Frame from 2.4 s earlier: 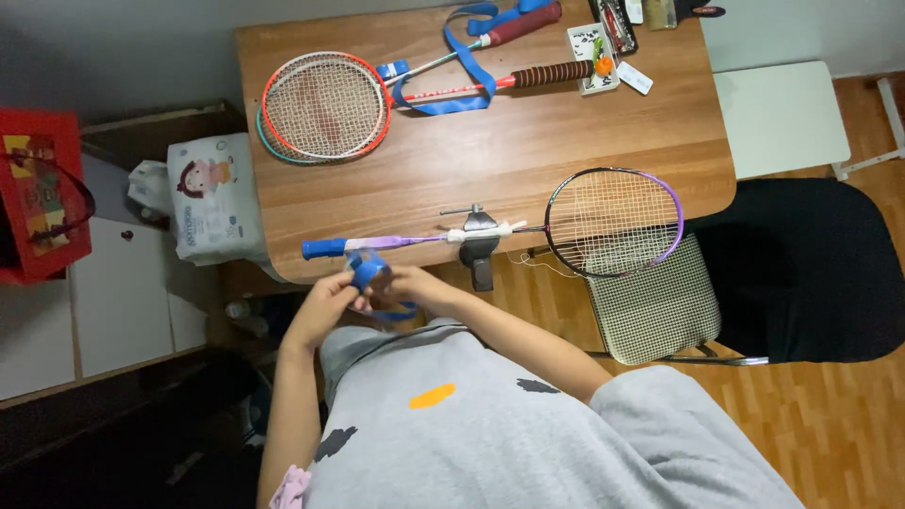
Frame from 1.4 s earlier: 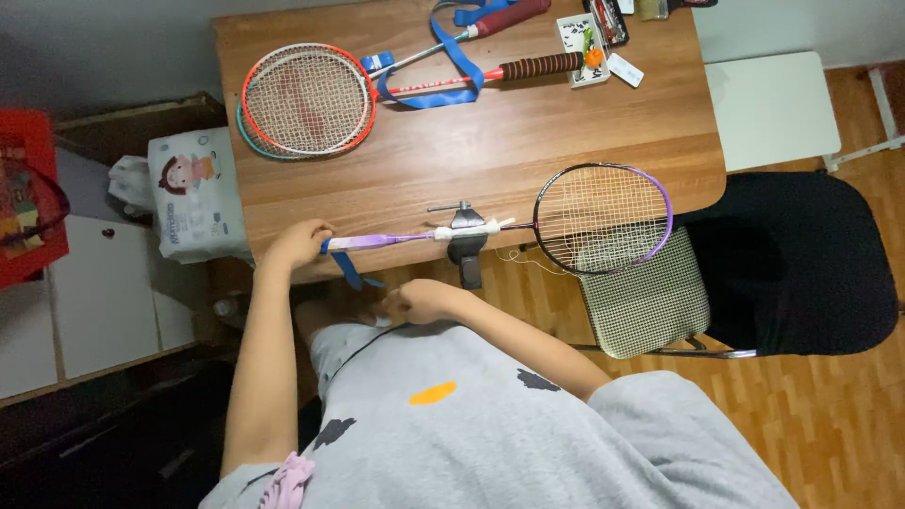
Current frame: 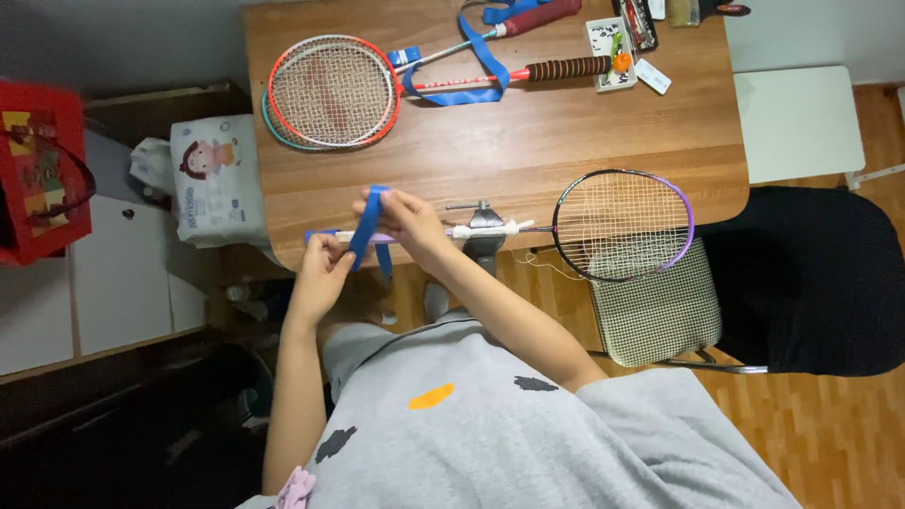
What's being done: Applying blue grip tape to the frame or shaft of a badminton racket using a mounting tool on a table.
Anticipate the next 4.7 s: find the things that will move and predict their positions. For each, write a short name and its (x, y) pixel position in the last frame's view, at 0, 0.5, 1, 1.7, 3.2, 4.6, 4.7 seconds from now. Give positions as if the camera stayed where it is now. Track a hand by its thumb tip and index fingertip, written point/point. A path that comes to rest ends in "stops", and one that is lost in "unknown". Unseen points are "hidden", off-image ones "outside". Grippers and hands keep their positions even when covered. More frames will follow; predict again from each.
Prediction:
blue grip tape strip: (368, 223) (389, 251) (398, 259) (359, 277) (348, 264) (358, 266) (364, 275)
left hand: (353, 252)/(342, 244) (381, 256)/(402, 267) (388, 276)/(416, 265) (319, 221)/(319, 209) (326, 208)/(310, 178) (347, 283)/(368, 289) (364, 303)/(379, 308)
right hand: (387, 195)/(365, 193) (399, 278)/(378, 257) (406, 306)/(387, 305) (437, 314)/(412, 314) (429, 317)/(417, 305) (376, 262)/(357, 277) (397, 228)/(371, 241)

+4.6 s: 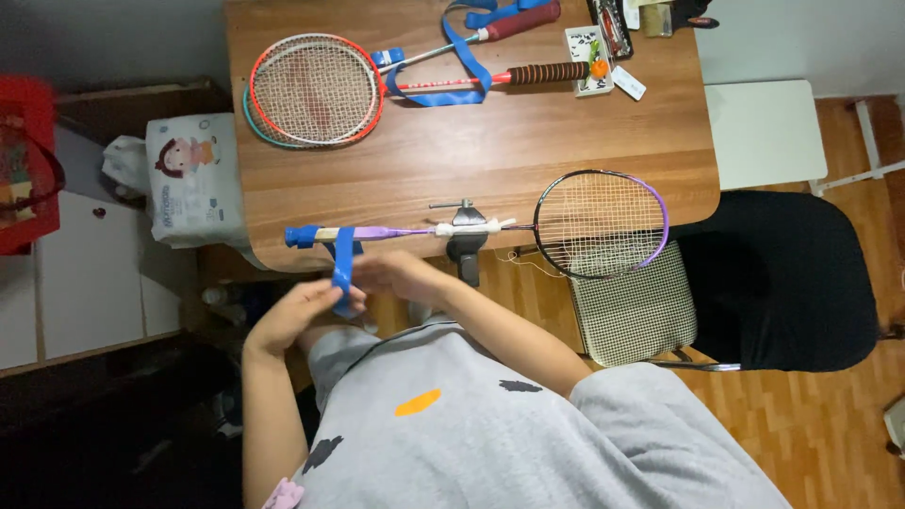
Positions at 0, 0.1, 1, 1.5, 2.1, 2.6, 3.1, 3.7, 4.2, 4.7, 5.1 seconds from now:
blue grip tape strip: (344, 266) (350, 275) (379, 270) (372, 282) (363, 286) (354, 275) (348, 261) (335, 226) (352, 265) (412, 237) (392, 242)
left hand: (333, 283)/(354, 289) (349, 304)/(364, 309) (374, 302)/(386, 308) (347, 288)/(361, 272) (326, 231)/(324, 232) (341, 237)/(335, 244) (338, 229)/(342, 212) (325, 258)/(321, 242) (349, 257)/(366, 274) (355, 278)/(365, 272) (360, 263)/(397, 260)
right hand: (363, 262)/(342, 277) (384, 228)/(358, 242) (393, 273)/(368, 265) (378, 311)/(367, 314) (421, 331)/(421, 328) (414, 325)/(414, 322) (356, 242)/(345, 247) (343, 205)/(324, 199) (360, 266)/(340, 254) (452, 195)/(436, 180) (390, 299)/(378, 298)

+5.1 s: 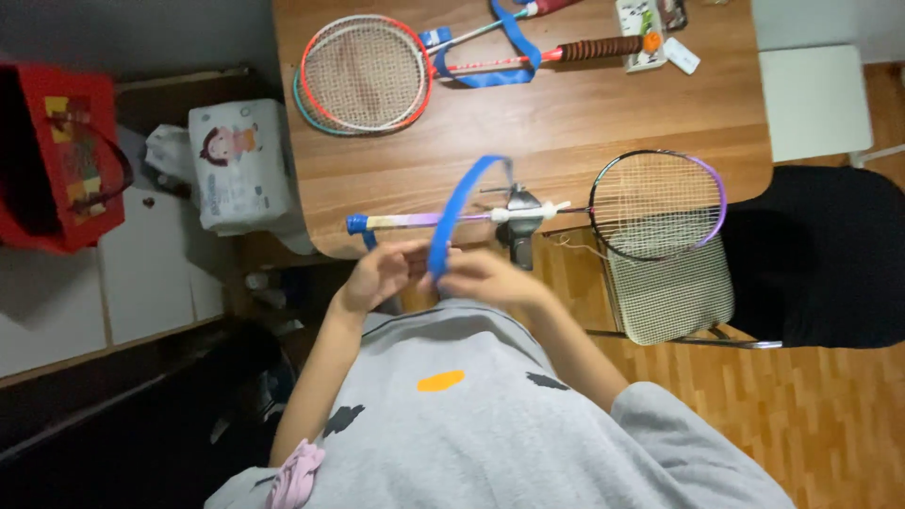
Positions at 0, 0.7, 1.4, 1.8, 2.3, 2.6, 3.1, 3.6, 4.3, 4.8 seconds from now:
blue grip tape strip: (445, 229) (428, 286) (427, 260) (394, 248) (387, 193) (428, 178) (427, 234) (428, 238) (425, 250) (434, 249)
left hand: (414, 250)/(450, 247) (400, 267)/(415, 264) (365, 212)/(367, 206) (375, 213)/(388, 185) (372, 208)/(370, 192) (360, 205)/(361, 194) (408, 241)/(412, 247) (422, 243)/(437, 251) (415, 256)/(444, 241) (411, 268)/(423, 279)
right hand: (443, 286)/(429, 285) (440, 274)/(429, 288) (490, 313)/(491, 310) (445, 285)/(439, 276) (412, 175)/(390, 175) (451, 159)/(427, 148) (424, 240)/(408, 239) (448, 235)/(431, 234) (428, 284)/(420, 287) (447, 248)/(426, 252)

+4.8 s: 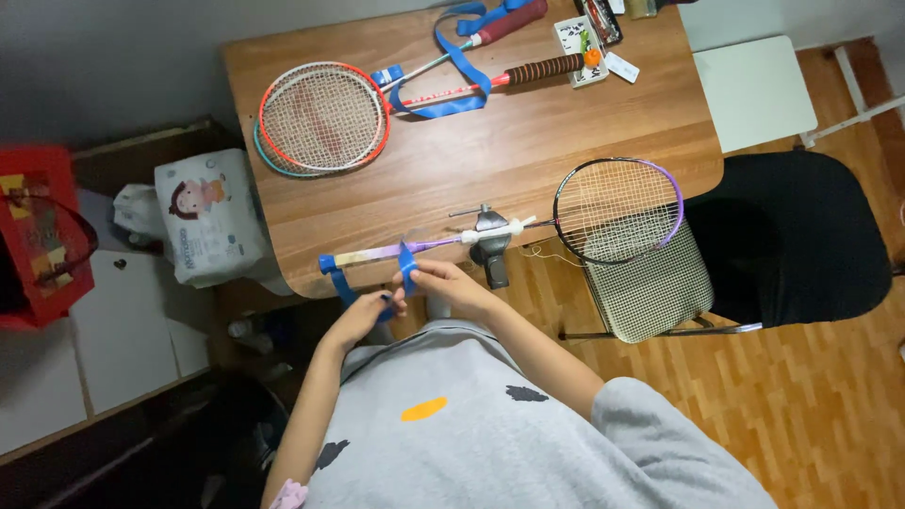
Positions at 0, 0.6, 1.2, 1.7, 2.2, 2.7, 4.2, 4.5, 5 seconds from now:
blue grip tape strip: (406, 274) (384, 302) (396, 297) (354, 289) (337, 242) (304, 242) (495, 147) (490, 78) (381, 75)
left hand: (388, 296)/(402, 305) (346, 278)/(357, 270) (336, 250)/(341, 258) (334, 244)/(336, 238) (333, 248)/(335, 238) (161, 308)/(150, 295) (482, 154)/(488, 150) (369, 78)/(387, 68) (497, 37)/outside
right hand: (415, 272)/(396, 279) (414, 328)/(412, 332) (460, 325)/(465, 324) (406, 302)/(403, 300) (348, 197)/(323, 212) (412, 188)/(406, 185) (562, 118)/(543, 110) (713, 22)/(703, 19) (420, 122)/(439, 53)

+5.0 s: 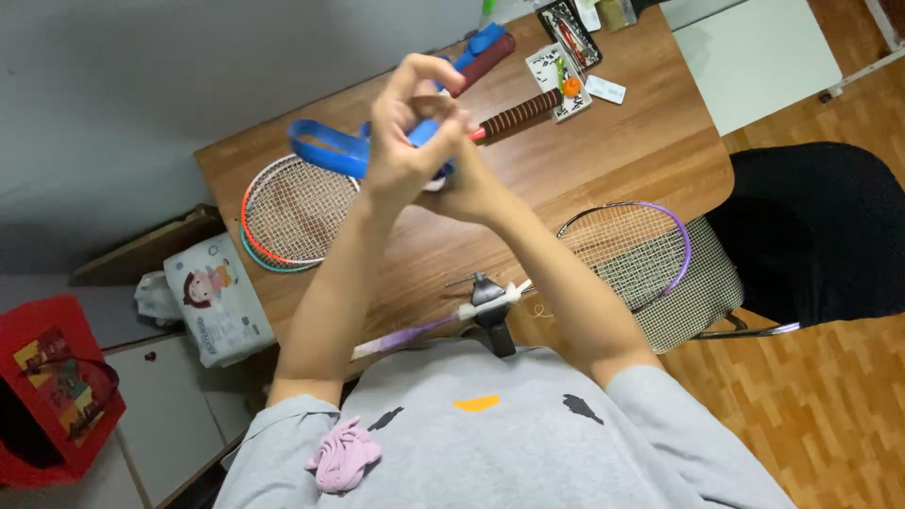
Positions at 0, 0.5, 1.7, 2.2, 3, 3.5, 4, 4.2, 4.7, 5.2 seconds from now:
blue grip tape strip: (353, 153) (297, 89) (269, 105) stops
loose white racket string: (543, 311) (543, 311) (543, 311) (535, 298) (536, 342) (538, 372) (543, 389) (559, 374) (573, 331) (566, 291)
left hand: (459, 117)/(446, 84) (240, 110)/(199, 89) (376, 312)/(372, 300) (532, 289)/(536, 279) (561, 338)/(560, 348) (506, 380)/(512, 384) (470, 430)/(473, 431) (486, 417)/(485, 400) (543, 308)/(548, 314) (555, 330)/(550, 332)
right hand: (399, 195)/(407, 121) (349, 95)/(312, 12) (627, 39)/outside (609, 28)/outside (557, 279)/(553, 271) (544, 334)/(530, 336) (596, 305)/(588, 305) (600, 326)/(595, 328) (563, 371)/(559, 361) (531, 221)/(526, 225)

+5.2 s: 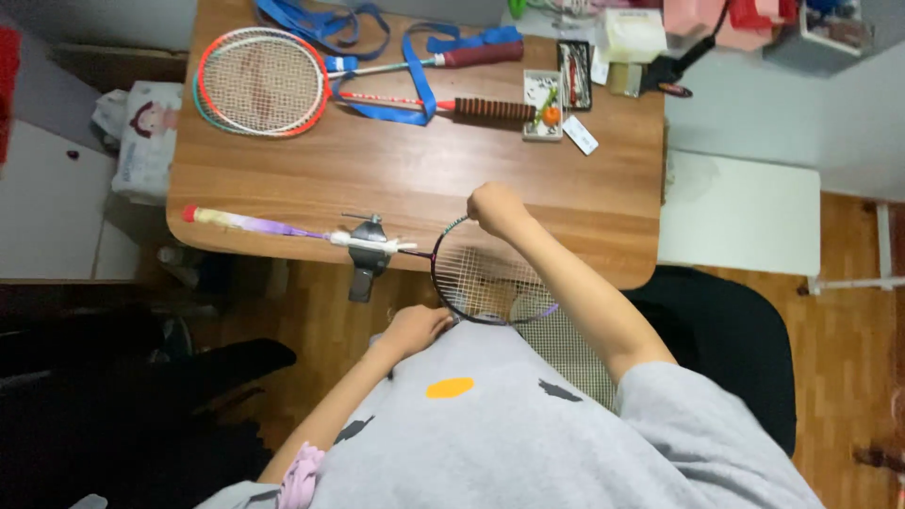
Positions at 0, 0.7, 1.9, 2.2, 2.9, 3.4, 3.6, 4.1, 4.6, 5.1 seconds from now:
loose white racket string: (462, 269) (460, 226) (426, 177) (505, 162) (475, 146) (470, 189) (472, 249) (480, 251) (480, 253) (469, 251)
left hand: (449, 318)/(446, 321) (442, 243)/(446, 240) (391, 135)/(391, 137) (479, 179)/(486, 172) (395, 107)/(411, 99) (442, 178)/(451, 186) (474, 213)/(479, 204) (473, 206)/(484, 201) stops
right hand: (481, 215)/(476, 216) (470, 212)/(484, 223) (458, 183)/(452, 184) (529, 72)/(542, 68) (520, 60)/(506, 89) (478, 192)/(482, 183) (482, 288)/(475, 301) (485, 302)/(476, 310) (488, 302)/(481, 308) (478, 303)/(471, 301)

